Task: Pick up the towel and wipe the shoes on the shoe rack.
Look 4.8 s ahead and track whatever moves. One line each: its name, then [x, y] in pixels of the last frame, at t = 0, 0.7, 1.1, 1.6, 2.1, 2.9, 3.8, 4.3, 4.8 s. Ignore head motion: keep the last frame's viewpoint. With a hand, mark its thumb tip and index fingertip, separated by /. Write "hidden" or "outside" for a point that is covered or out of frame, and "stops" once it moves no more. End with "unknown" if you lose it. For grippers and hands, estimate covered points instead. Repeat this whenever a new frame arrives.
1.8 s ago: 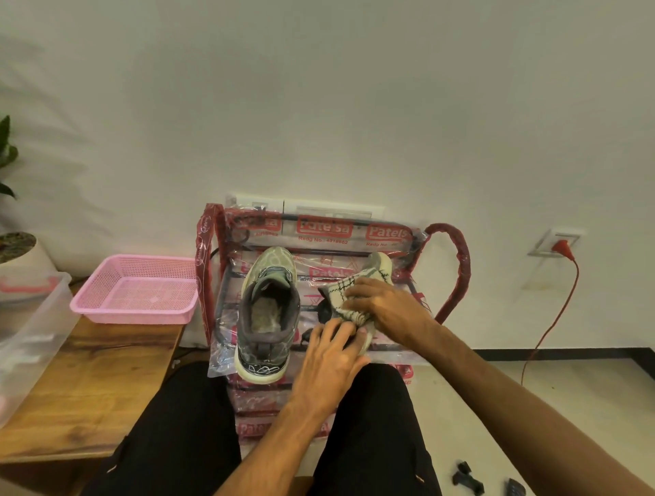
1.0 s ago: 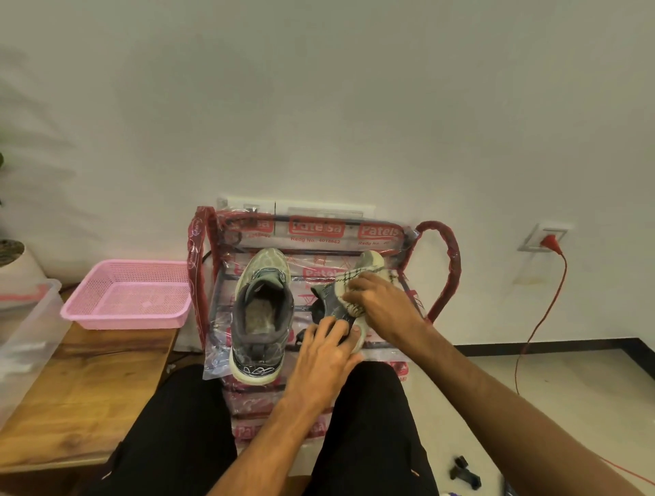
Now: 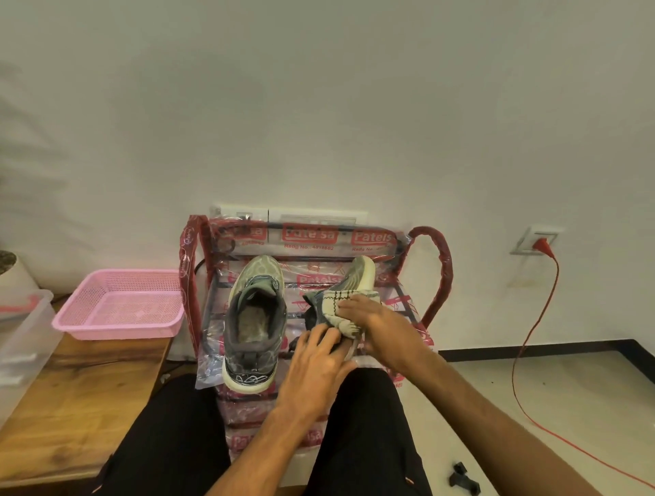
white checkered towel: [344, 309] [337, 304] [338, 305] [351, 293] [364, 286] [358, 291] [337, 298] [349, 291] [337, 306]
left hand: [354, 365]/[351, 339] [353, 366]/[350, 341] [354, 366]/[353, 343] [356, 364]/[354, 340] [354, 366]/[352, 337] [350, 364]/[330, 314] [352, 361]/[328, 335] stops
right hand: [358, 332]/[336, 303] [345, 326]/[325, 308] [349, 335]/[329, 313] [361, 312]/[340, 295] [369, 319]/[350, 294] [370, 313]/[343, 287] [348, 309]/[321, 287] [354, 313]/[331, 291] [343, 346]/[323, 323]

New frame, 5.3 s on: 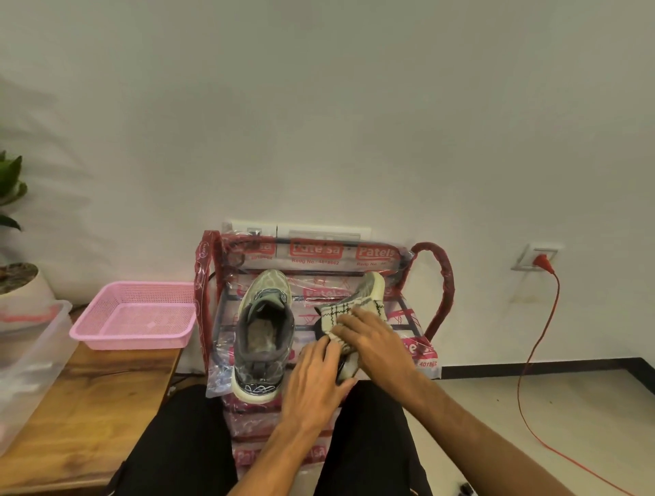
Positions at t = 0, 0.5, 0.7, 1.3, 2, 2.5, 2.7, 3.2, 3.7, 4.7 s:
white checkered towel: [346, 317] [351, 317] [364, 304] [362, 307] [365, 298] [369, 295] [370, 291] [353, 322] [349, 307] [366, 294]
left hand: [359, 377]/[342, 347] [358, 376]/[344, 343] [360, 374]/[346, 343] [350, 397]/[349, 360] [349, 393]/[353, 362] [348, 395]/[352, 360] [350, 391]/[351, 358] [351, 387]/[354, 361] [350, 391]/[353, 360] [350, 393]/[354, 359]
right hand: [356, 359]/[338, 332] [361, 351]/[337, 321] [362, 328]/[346, 297] [373, 331]/[349, 299] [363, 318]/[347, 298] [374, 311]/[361, 292] [379, 303]/[363, 278] [359, 349]/[347, 324] [345, 329]/[342, 308] [360, 312]/[360, 302]

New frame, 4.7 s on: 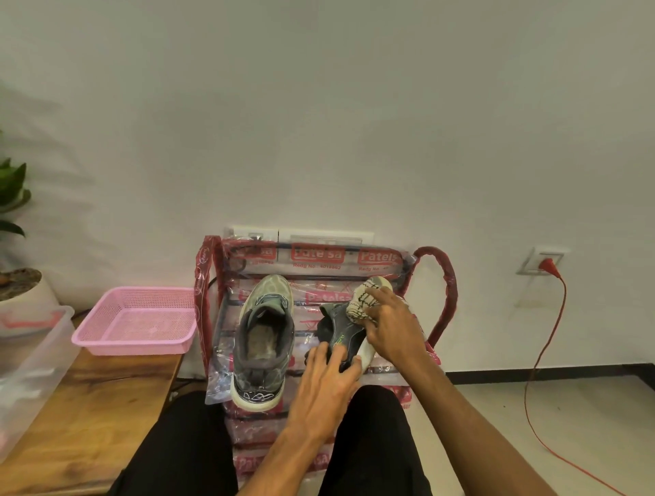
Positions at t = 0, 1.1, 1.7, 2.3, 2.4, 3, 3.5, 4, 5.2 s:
white checkered towel: [367, 300] [368, 302] [355, 321] [360, 314] [356, 322] [356, 318] [359, 312] [370, 306] [378, 311]
left hand: [352, 400]/[356, 366] [352, 398]/[357, 366] [353, 396]/[353, 371] [352, 397]/[352, 367] [349, 398]/[350, 373] [351, 394]/[351, 365] [353, 404]/[350, 371] [356, 382]/[350, 352] [361, 416]/[367, 373]
right hand: [362, 318]/[362, 307] [362, 329]/[360, 315] [354, 354]/[350, 332] [353, 342]/[351, 321] [348, 352]/[346, 331] [351, 335]/[346, 306] [343, 334]/[343, 303] [358, 324]/[358, 295] [368, 324]/[370, 299]

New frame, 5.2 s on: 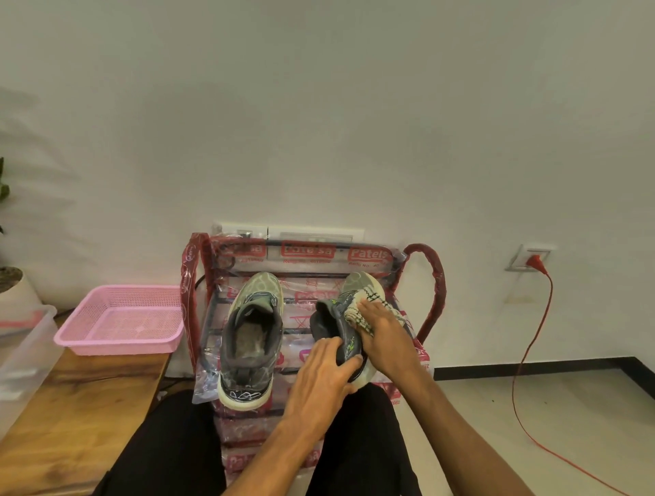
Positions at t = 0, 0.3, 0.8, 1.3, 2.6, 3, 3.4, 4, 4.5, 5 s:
white checkered towel: [367, 309] [360, 330] [382, 322] [378, 343] [368, 317] [369, 324] [365, 309] [364, 307] [372, 325] [382, 305]
grey-green sneaker: [346, 325] [345, 323] [345, 329] [354, 346] [349, 351] [348, 349] [347, 350] [345, 348] [350, 354] [352, 354]
left hand: [350, 413]/[356, 370] [347, 415]/[352, 371] [318, 413]/[344, 386] [356, 335]/[371, 313] [344, 357]/[360, 334] [345, 345]/[350, 332] [342, 344]/[348, 337] [335, 343]/[344, 340] [353, 345]/[367, 330] [353, 375]/[368, 349]
right hand: [357, 322]/[359, 297] [353, 343]/[348, 322] [381, 314]/[380, 299] [373, 335]/[369, 324] [360, 321]/[355, 311] [357, 323]/[360, 331] [359, 321]/[363, 309] [361, 322]/[361, 309] [367, 330]/[370, 337] [376, 306]/[376, 303]

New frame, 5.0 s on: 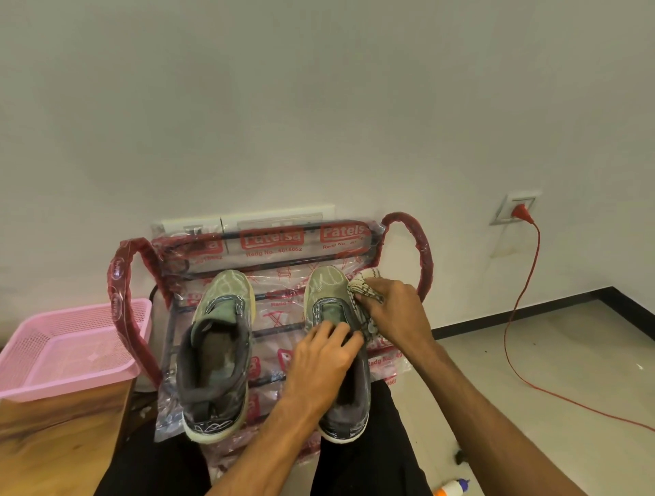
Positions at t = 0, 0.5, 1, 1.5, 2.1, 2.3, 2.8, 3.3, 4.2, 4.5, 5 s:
white checkered towel: [364, 290] [356, 289] [349, 304] [349, 278] [343, 279] [349, 270] [341, 279] [331, 286] [341, 289] [330, 301] [325, 303]
grey-green sneaker: [337, 352] [316, 311] [317, 338] [316, 337] [313, 339] [317, 339] [313, 341] [315, 343] [320, 349] stops
left hand: [342, 375]/[355, 344] [319, 306]/[329, 297] [327, 333]/[338, 320] [323, 366]/[332, 350] [319, 357]/[329, 346] [320, 356]/[330, 346] [318, 359]/[328, 347] [324, 354]/[333, 350] [314, 383]/[320, 364] [319, 383]/[326, 361] [306, 375]/[315, 348]
right hand: [357, 293]/[357, 289] [350, 282]/[349, 277] [344, 304]/[342, 295] [347, 314]/[337, 286] [330, 307]/[329, 283] [346, 300]/[343, 276] [333, 310]/[328, 292] [328, 304]/[317, 287] [332, 308]/[327, 294] [329, 316]/[318, 292] [324, 320]/[317, 301]

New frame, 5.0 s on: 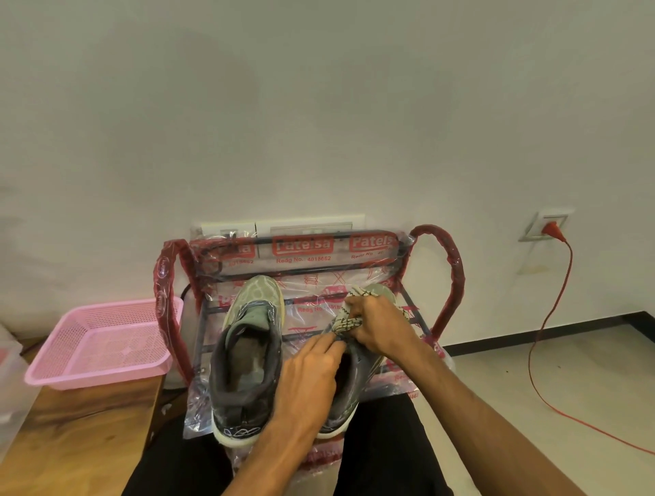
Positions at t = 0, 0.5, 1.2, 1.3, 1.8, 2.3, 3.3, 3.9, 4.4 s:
white checkered towel: [353, 311] [367, 307] [345, 313] [361, 301] [390, 296] [389, 301] [377, 287] [370, 297] [379, 285]
left hand: [334, 382]/[345, 356] [323, 376]/[334, 364] [321, 383]/[333, 368] [323, 383]/[334, 368] [332, 371]/[347, 341] [351, 377]/[374, 354] [349, 382]/[367, 351] [354, 381]/[368, 353] [353, 375]/[368, 353]
right hand: [352, 328]/[345, 308] [363, 325]/[355, 309] [341, 322]/[339, 296] [352, 311]/[347, 288] [391, 296]/[390, 287] [382, 316]/[385, 296] [376, 298]/[373, 281] [365, 316]/[359, 296] [376, 296]/[377, 284]

